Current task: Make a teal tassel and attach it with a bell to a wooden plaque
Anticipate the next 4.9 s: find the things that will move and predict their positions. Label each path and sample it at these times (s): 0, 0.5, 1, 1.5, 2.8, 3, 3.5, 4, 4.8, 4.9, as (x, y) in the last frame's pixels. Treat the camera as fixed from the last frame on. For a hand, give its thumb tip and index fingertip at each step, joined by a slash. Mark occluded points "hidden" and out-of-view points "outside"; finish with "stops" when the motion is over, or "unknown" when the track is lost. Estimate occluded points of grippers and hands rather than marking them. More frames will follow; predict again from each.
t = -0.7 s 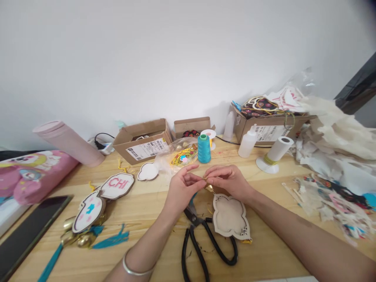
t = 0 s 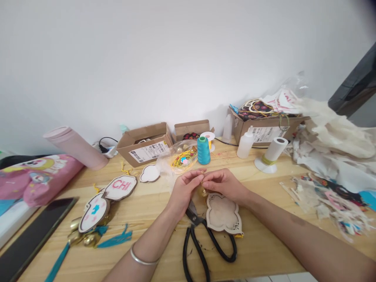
teal tassel: hidden hidden hidden (200, 193) (194, 202) hidden hidden hidden (181, 205) (182, 204)
left hand: (202, 177)/(203, 175) (176, 162)/(177, 169) (203, 175)/(205, 172) (201, 178)/(201, 175) (204, 182)/(209, 181) (205, 183)/(208, 186) (205, 183)/(208, 187) (206, 182)/(208, 184) (202, 180)/(196, 191) (203, 181)/(202, 187)
right hand: (203, 185)/(200, 186) (203, 190)/(201, 189) (205, 183)/(203, 183) (205, 181)/(205, 184) (205, 180)/(204, 184) (205, 180)/(205, 184) (206, 180)/(207, 185) (205, 178)/(204, 179) (204, 186)/(201, 185) (204, 185)/(201, 185)

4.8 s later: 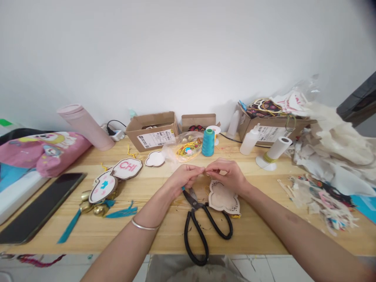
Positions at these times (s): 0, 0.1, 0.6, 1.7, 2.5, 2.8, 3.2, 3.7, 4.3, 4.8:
cloud-shaped wooden plaque: (224, 198) (224, 198) (222, 197) (224, 195) (220, 195) (219, 193) (219, 193) (221, 194) (221, 193) (221, 190)
small gold bell: (208, 174) (208, 174) (207, 173) (209, 170) (208, 170) (207, 169) (207, 169) (206, 168) stops
teal tassel: (184, 189) (184, 188) (193, 171) hidden (194, 169) (195, 169) (195, 174) (196, 181) stops
left hand: (206, 168)/(199, 177) (206, 169)/(205, 175) (204, 172)/(206, 173) (207, 168)/(207, 169) (202, 166)/(204, 166) (204, 167)/(204, 167) stops
right hand: (208, 173)/(204, 173) (207, 173)/(205, 173) (207, 171)/(206, 174) (208, 163)/(207, 168) (208, 168)/(199, 166) (207, 167)/(204, 167) (209, 167)/(207, 168) (209, 165)/(206, 167) (211, 164)/(208, 167) (211, 162)/(208, 163)

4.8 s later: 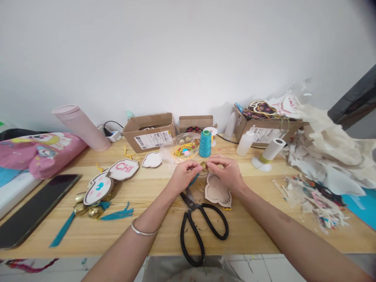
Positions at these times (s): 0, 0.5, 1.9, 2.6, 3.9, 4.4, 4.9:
cloud-shaped wooden plaque: (217, 191) (219, 197) (220, 197) (220, 199) (215, 195) stops
small gold bell: (204, 166) (207, 172) (204, 179) (200, 180) (198, 171) (201, 174) (201, 173)
teal tassel: (194, 180) (196, 179) (197, 190) (182, 190) (185, 187) (194, 190) (195, 193)
left hand: (204, 167)/(201, 171) (204, 166)/(204, 169) (203, 172)/(201, 180) (201, 175)/(200, 182) (200, 172)/(196, 179) (199, 176)/(201, 178) (200, 173)/(201, 176)
right hand: (208, 163)/(205, 164) (209, 162)/(205, 163) (206, 166)/(205, 169) (204, 170)/(203, 172) (203, 173)/(200, 174) (203, 171)/(201, 173) (202, 173)/(201, 171)

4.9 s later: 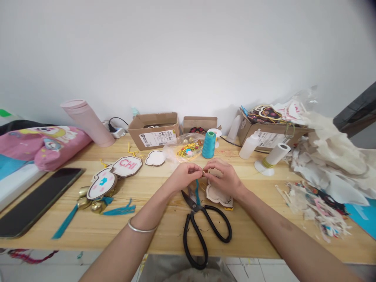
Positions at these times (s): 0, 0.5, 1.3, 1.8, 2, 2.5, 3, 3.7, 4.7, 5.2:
teal tassel: (197, 193) (196, 193) (195, 189) (196, 191) (197, 190) (198, 186) (198, 185) (197, 185) stops
left hand: (203, 174)/(204, 176) (202, 177)/(202, 180) (204, 171)/(204, 177) (203, 172)/(205, 173) (204, 169)/(206, 171) (206, 169)/(208, 168) (206, 168)/(207, 167) (204, 166)/(205, 167) (204, 171)/(205, 174) (204, 173)/(205, 175)
right hand: (205, 173)/(204, 172) (206, 174)/(205, 177) (205, 174)/(204, 177) (208, 169)/(206, 171) (209, 168)/(206, 170) (210, 167)/(204, 167) (210, 168)/(202, 167) (208, 168)/(206, 167) (207, 171)/(207, 173) (207, 172)/(207, 174)

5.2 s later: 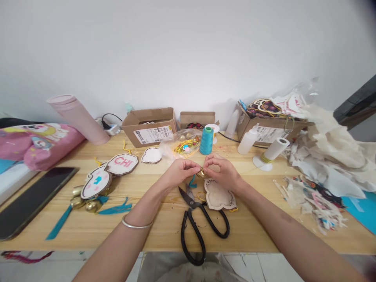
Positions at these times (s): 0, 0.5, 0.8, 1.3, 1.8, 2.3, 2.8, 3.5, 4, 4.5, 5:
cloud-shaped wooden plaque: (220, 195) (220, 194) (219, 195) (220, 195) (217, 193) (207, 181) (209, 183) (218, 190) (220, 196) (225, 200) (218, 194)
small gold bell: (201, 173) (201, 172) (201, 173) (201, 173) (200, 168) (199, 163) (201, 165) (204, 170) (206, 177) (207, 182) (202, 173)
teal tassel: (192, 183) (192, 183) (191, 183) (182, 182) (180, 185) (189, 167) hidden hidden (198, 169) (195, 171) (192, 173)
left hand: (201, 170)/(203, 172) (202, 169)/(202, 172) (202, 169)/(202, 171) (201, 167)/(201, 174) (201, 166)/(192, 174) (198, 167)/(201, 167) (200, 165)/(202, 167) (202, 167)/(206, 165) (206, 172)/(208, 170) (205, 179)/(209, 179) (199, 169)/(203, 169)
right hand: (204, 168)/(204, 170) (205, 168)/(204, 169) (205, 168)/(204, 170) (205, 166)/(207, 166) (203, 171)/(203, 172) (203, 167)/(202, 166) (206, 166)/(203, 167) (207, 165)/(210, 160) (207, 174)/(210, 162) (207, 177)/(209, 167) (204, 170)/(204, 169)

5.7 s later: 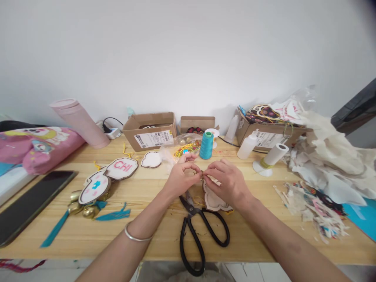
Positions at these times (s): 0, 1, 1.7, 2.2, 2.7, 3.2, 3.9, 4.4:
cloud-shaped wooden plaque: (215, 200) (216, 203) (217, 201) (223, 198) (224, 198) (222, 197) (218, 201) (219, 201)
small gold bell: (202, 177) (204, 179) (204, 177) (209, 177) (210, 178) (208, 176) (203, 172) (204, 172)
left hand: (201, 173)/(201, 174) (205, 176)/(205, 178) (204, 173)/(205, 175) (206, 177)/(208, 179) (209, 176)/(214, 174) (206, 175)/(209, 174) (202, 168)/(204, 168) (203, 169)/(204, 168)
right hand: (206, 174)/(203, 177) (208, 176)/(207, 179) (209, 174)/(208, 180) (212, 172)/(211, 175) (210, 173)/(210, 176) (208, 172)/(207, 173) (203, 178)/(212, 188) (205, 176)/(214, 187)

